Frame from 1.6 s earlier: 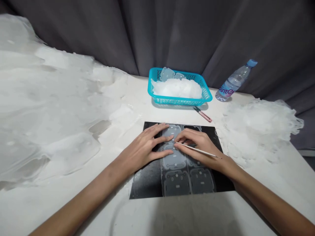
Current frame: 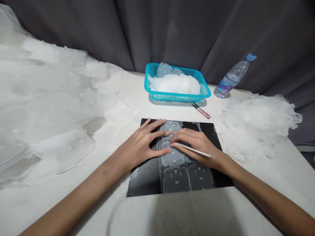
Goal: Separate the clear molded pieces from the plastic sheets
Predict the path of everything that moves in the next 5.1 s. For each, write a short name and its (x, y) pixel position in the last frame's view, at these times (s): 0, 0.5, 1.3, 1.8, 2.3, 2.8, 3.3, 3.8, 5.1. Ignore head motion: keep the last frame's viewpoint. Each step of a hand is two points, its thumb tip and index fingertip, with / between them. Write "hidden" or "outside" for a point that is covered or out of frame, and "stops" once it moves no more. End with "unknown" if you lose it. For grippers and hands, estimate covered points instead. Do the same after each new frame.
white flat cutting tool: (194, 150) (198, 149) (193, 156) (194, 146) (213, 149) (189, 148) (186, 155) (197, 150) (189, 143)
left hand: (172, 151)/(171, 131) (170, 151)/(170, 132) (171, 141)/(163, 146) (171, 140)/(161, 145) (168, 131)/(166, 137) (168, 135)/(164, 136) (174, 135)/(172, 135) (173, 135)/(171, 131) (169, 128)/(163, 128)
right hand: (176, 146)/(172, 146) (178, 145)/(176, 146) (174, 144)/(169, 140) (177, 140)/(170, 136) (186, 136)/(179, 138) (174, 140)/(177, 139) (175, 142)/(175, 141) (177, 139)/(178, 139) (179, 133)/(177, 133)

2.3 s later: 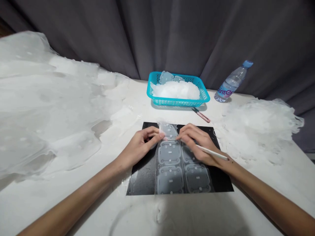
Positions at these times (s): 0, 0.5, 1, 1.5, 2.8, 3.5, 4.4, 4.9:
white flat cutting tool: (209, 151) (188, 150) (184, 157) (194, 153) (188, 146) (196, 143) (182, 155) (183, 153)
left hand: (167, 133)/(165, 139) (167, 137)/(163, 138) (172, 137)/(171, 138) (171, 137)/(171, 134) (168, 130)/(163, 131) (166, 127)/(166, 130) (172, 142)/(170, 130) (172, 142)/(171, 130)
right hand: (183, 138)/(177, 140) (173, 143)/(176, 141) (174, 145)/(174, 143) (176, 141)/(176, 142) (178, 136)/(177, 136) (187, 136)/(189, 135) (177, 138)/(171, 137) (175, 137)/(173, 135)

